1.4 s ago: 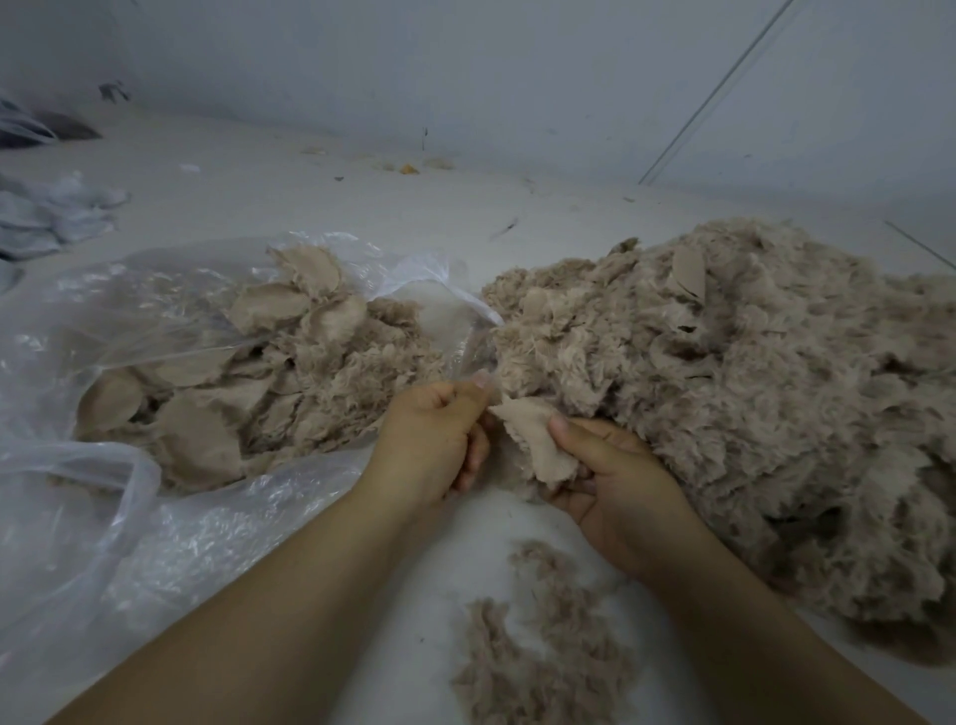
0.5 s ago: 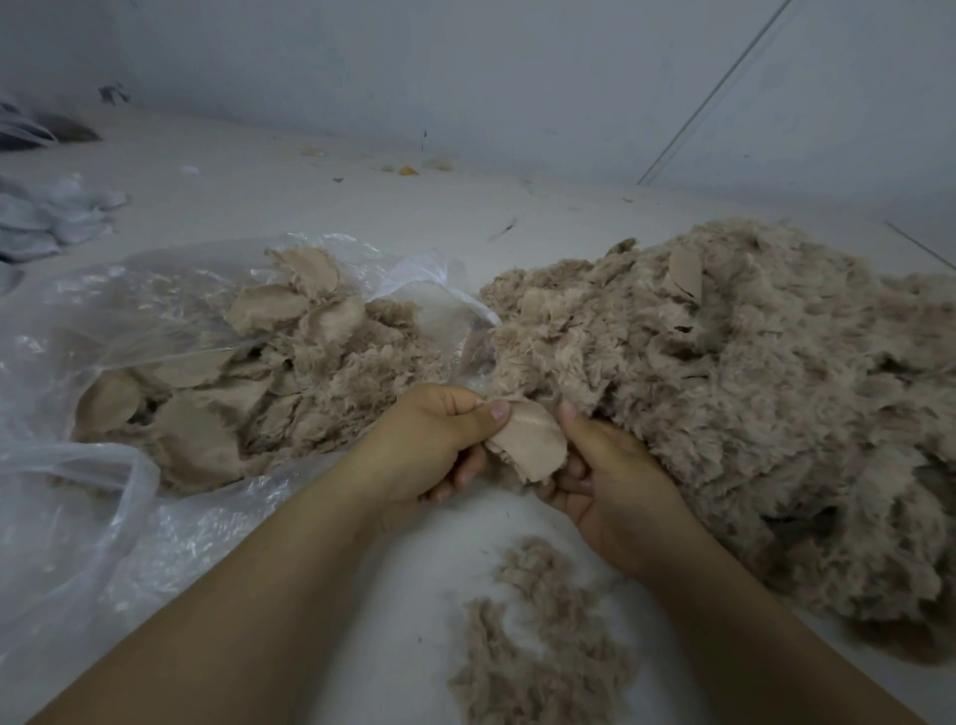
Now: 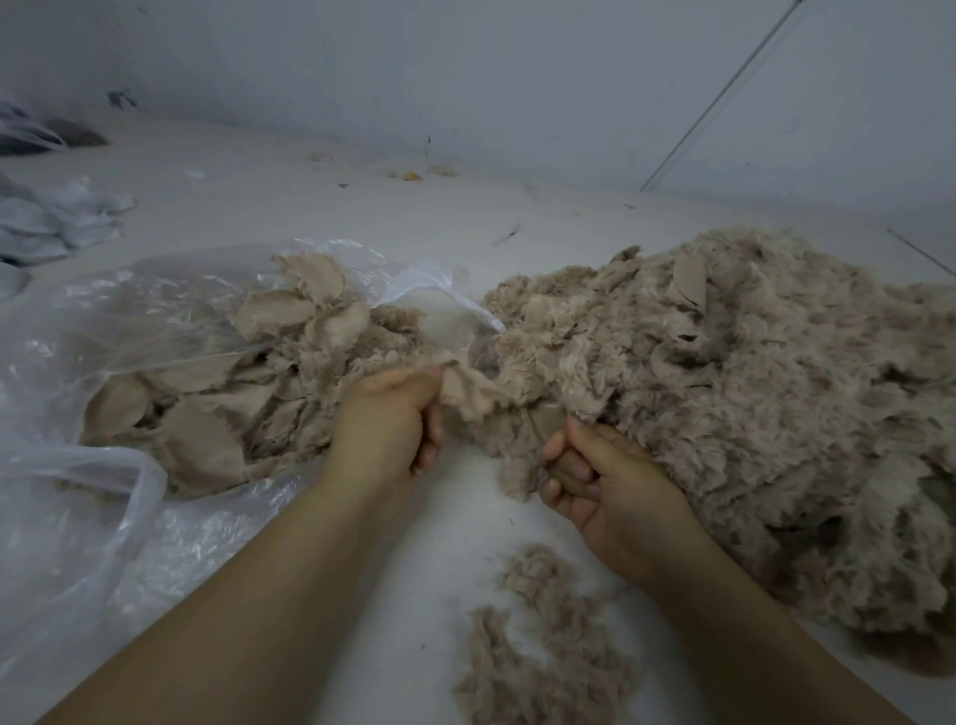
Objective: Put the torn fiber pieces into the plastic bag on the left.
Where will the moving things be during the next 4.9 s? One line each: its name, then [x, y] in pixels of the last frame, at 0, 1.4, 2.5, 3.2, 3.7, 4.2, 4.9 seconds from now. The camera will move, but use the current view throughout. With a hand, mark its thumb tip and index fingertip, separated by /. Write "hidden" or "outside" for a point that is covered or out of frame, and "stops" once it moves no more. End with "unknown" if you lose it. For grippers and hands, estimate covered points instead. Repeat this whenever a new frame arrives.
beige furry fabric piece: hidden [542, 435] [565, 439] [554, 410] [547, 441] [533, 451] [516, 490]
left hand: [433, 372]/[445, 395] [537, 451]/[540, 412] [560, 440]/[567, 468] [516, 426]/[530, 411] [536, 445]/[528, 435] [502, 427]/[513, 452] [512, 423]/[520, 448]
right hand: [563, 414]/[547, 451] [616, 389]/[542, 399] [607, 392]/[551, 412] [578, 391]/[529, 418] [534, 454]/[521, 448] [535, 438]/[531, 452] [523, 469]/[528, 492]

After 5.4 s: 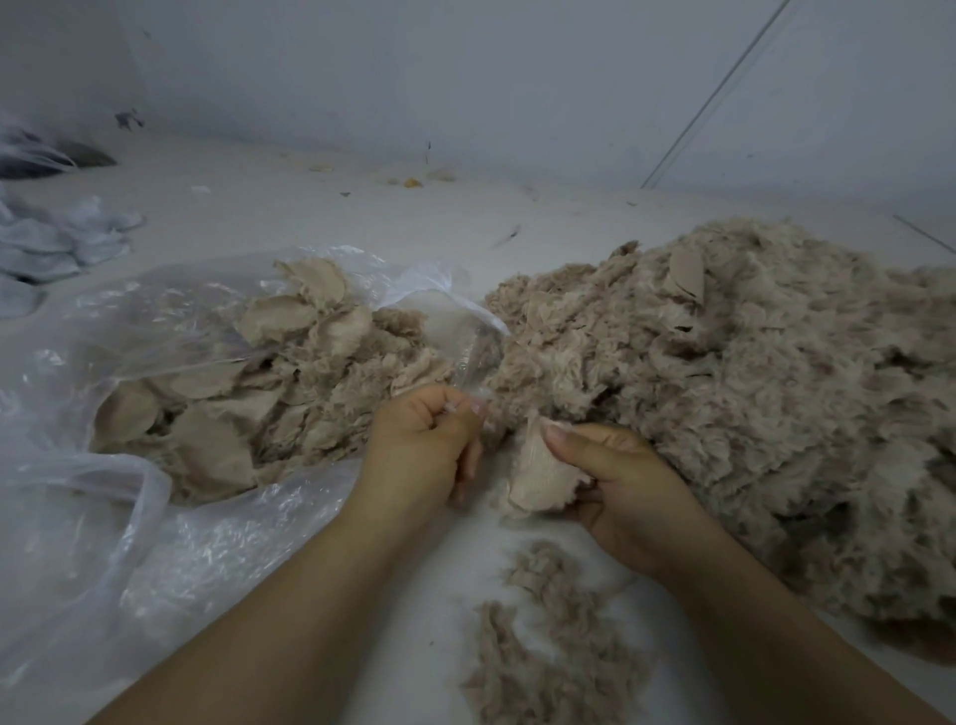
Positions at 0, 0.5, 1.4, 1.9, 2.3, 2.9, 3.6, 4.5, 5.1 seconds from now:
beige furry fabric piece: [539, 472] [546, 468] [532, 439] [539, 446] [544, 454] [388, 363] [395, 375] stops
left hand: [479, 396]/[483, 435] [536, 522]/[499, 536] [502, 411]/[512, 447] [555, 472]/[550, 497] [538, 497]/[501, 513] [411, 383]/[398, 376] [493, 425]/[494, 436] [526, 436]/[505, 412] [468, 380]/[496, 431]
right hand: [545, 437]/[515, 452] [557, 425]/[524, 445] [552, 429]/[531, 446] [540, 427]/[507, 456] [554, 428]/[528, 442] [554, 421]/[535, 449] [548, 433]/[519, 428] [547, 425]/[521, 432] [547, 434]/[527, 442]

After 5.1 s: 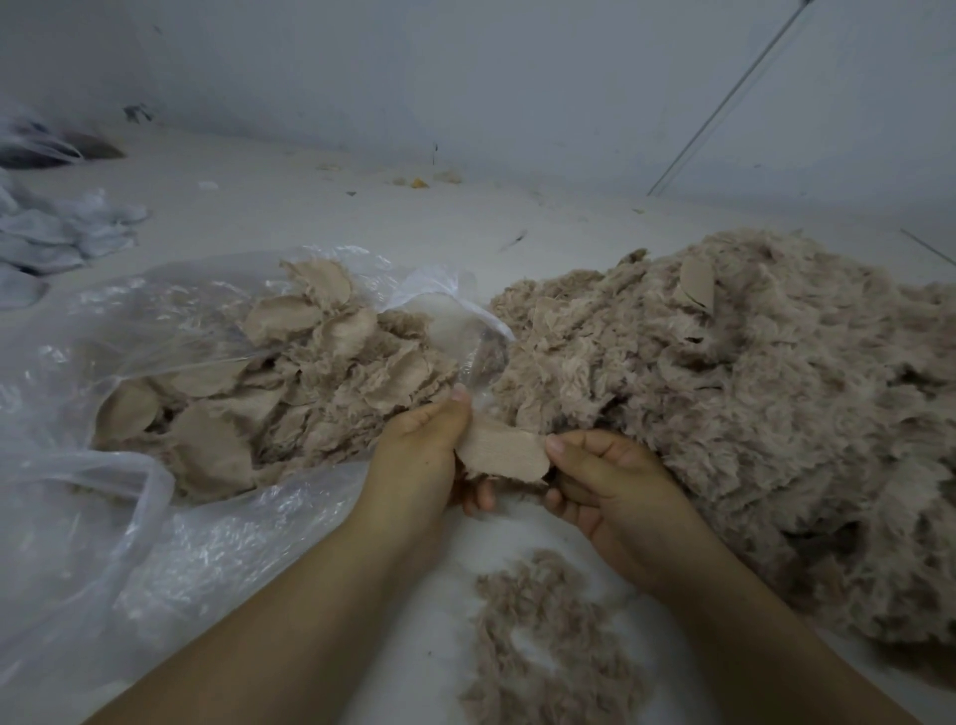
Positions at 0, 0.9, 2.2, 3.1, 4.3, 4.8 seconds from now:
beige furry fabric piece: [502, 450] [534, 482] hidden hidden hidden hidden
beige furry fabric piece: hidden hidden hidden [531, 466] [499, 423] hidden
left hand: [473, 385]/[500, 437] [552, 459]/[533, 457] [507, 442]/[505, 443] [523, 492]/[526, 446] [500, 440]/[522, 412] [498, 455]/[525, 435]
right hand: [552, 442]/[531, 450] [551, 440]/[523, 460] [552, 434]/[544, 447] [567, 428]/[556, 452] [548, 437]/[520, 437] [549, 438]/[517, 434]

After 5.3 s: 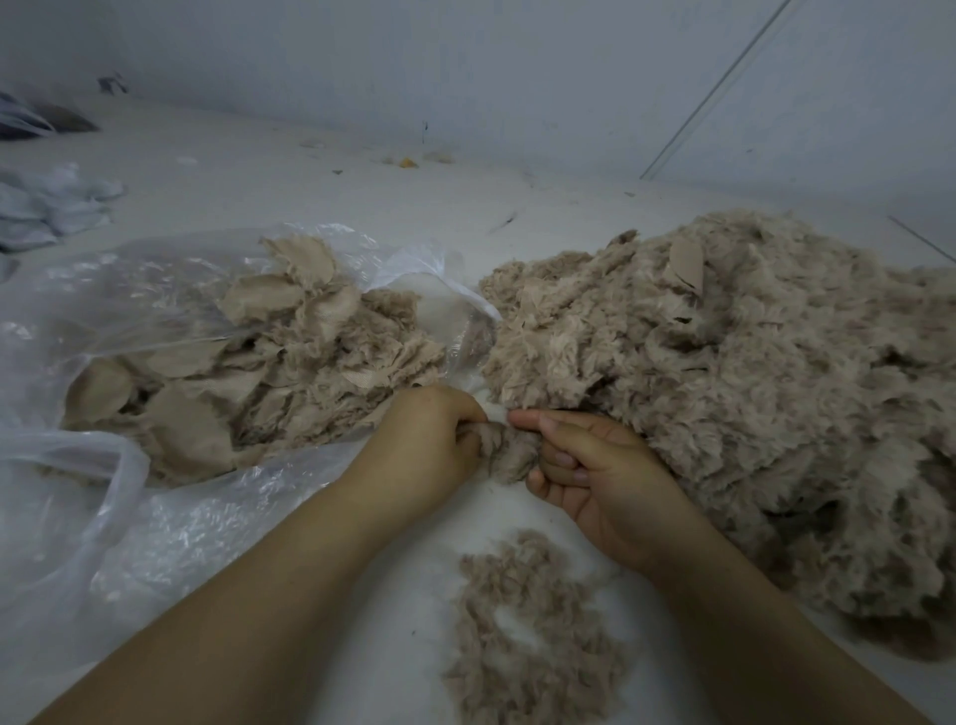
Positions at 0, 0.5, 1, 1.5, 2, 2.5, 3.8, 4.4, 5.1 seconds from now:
beige furry fabric piece: [490, 441] [508, 416] [520, 439] [530, 442] [521, 437] [531, 426] [384, 381] stops
left hand: [469, 428]/[483, 434] [487, 391]/[508, 415] [505, 397]/[514, 434] [528, 403]/[511, 448] [500, 371]/[517, 443] [515, 401]/[501, 383] [513, 389]/[511, 390] [526, 411]/[512, 412] [502, 405]/[503, 424]
right hand: [535, 418]/[508, 414] [529, 417]/[511, 435] [546, 410]/[519, 418] [552, 404]/[517, 426] [545, 407]/[505, 432] [557, 398]/[521, 424] [557, 400]/[545, 442] [572, 392]/[527, 389] [562, 399]/[521, 390]

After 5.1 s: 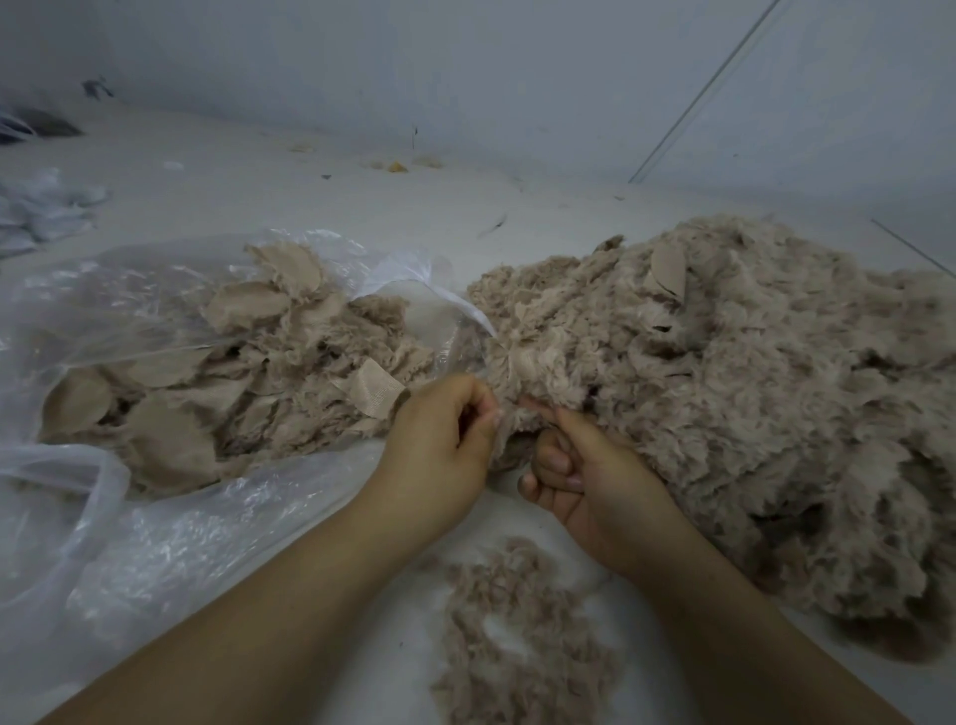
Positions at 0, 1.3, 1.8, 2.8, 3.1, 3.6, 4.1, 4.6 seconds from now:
beige furry fabric piece: hidden [471, 399] [484, 419] [512, 461] [513, 464] [507, 420] [503, 443] [518, 452]
left hand: [490, 411]/[490, 430] [473, 409]/[464, 411] [539, 436]/[525, 449] [481, 541]/[491, 533] [530, 452]/[472, 451] [495, 398]/[491, 424] [514, 396]/[494, 435] [510, 460]/[502, 467]
right hand: [550, 404]/[509, 396] [539, 405]/[520, 417] [529, 418]/[494, 441] [533, 425]/[557, 451] [535, 429]/[557, 458] [525, 451]/[520, 446] [522, 434]/[498, 436] [520, 430]/[514, 448]

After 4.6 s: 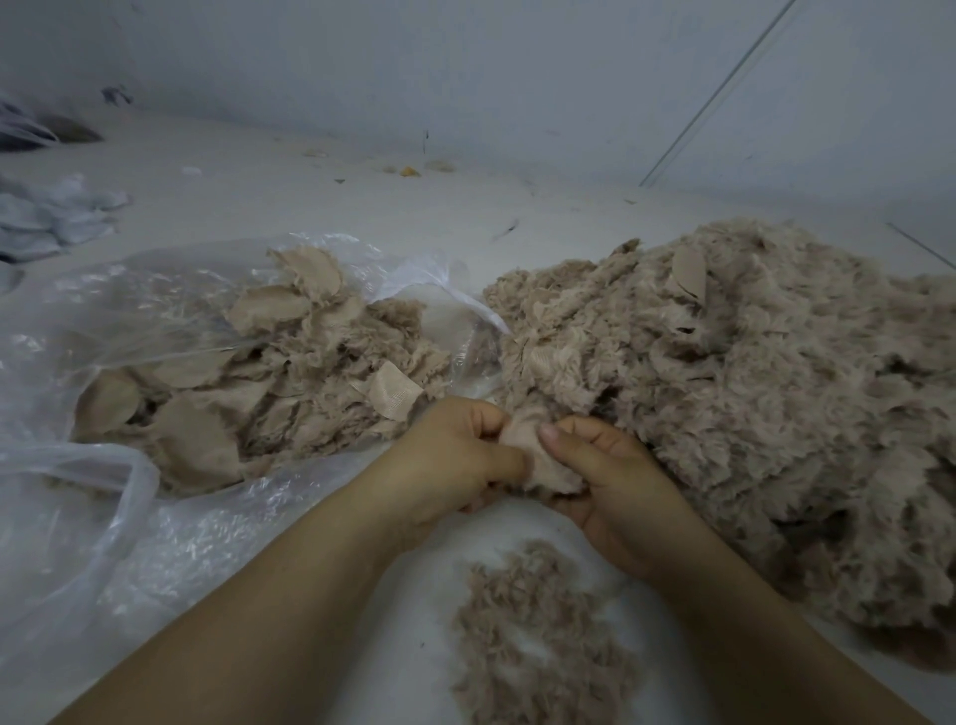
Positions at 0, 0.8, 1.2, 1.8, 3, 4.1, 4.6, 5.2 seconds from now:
beige furry fabric piece: [539, 454] [543, 453] [530, 444] hidden [403, 361] stops
beige furry fabric piece: hidden hidden hidden hidden [536, 442] [538, 455] [536, 468] [523, 432]
left hand: [529, 462]/[521, 470] [519, 440]/[487, 468] [506, 399]/[494, 391] [433, 403]/[450, 370] [540, 450]/[530, 424] [533, 510]/[512, 537] [521, 427]/[519, 450] [508, 412]/[499, 401]
right hand: [539, 433]/[533, 451] [551, 416]/[512, 431] [556, 413]/[524, 438] [570, 410]/[537, 438] [538, 435]/[513, 432] [547, 429]/[527, 445] [554, 416]/[518, 437] [540, 435]/[528, 449]

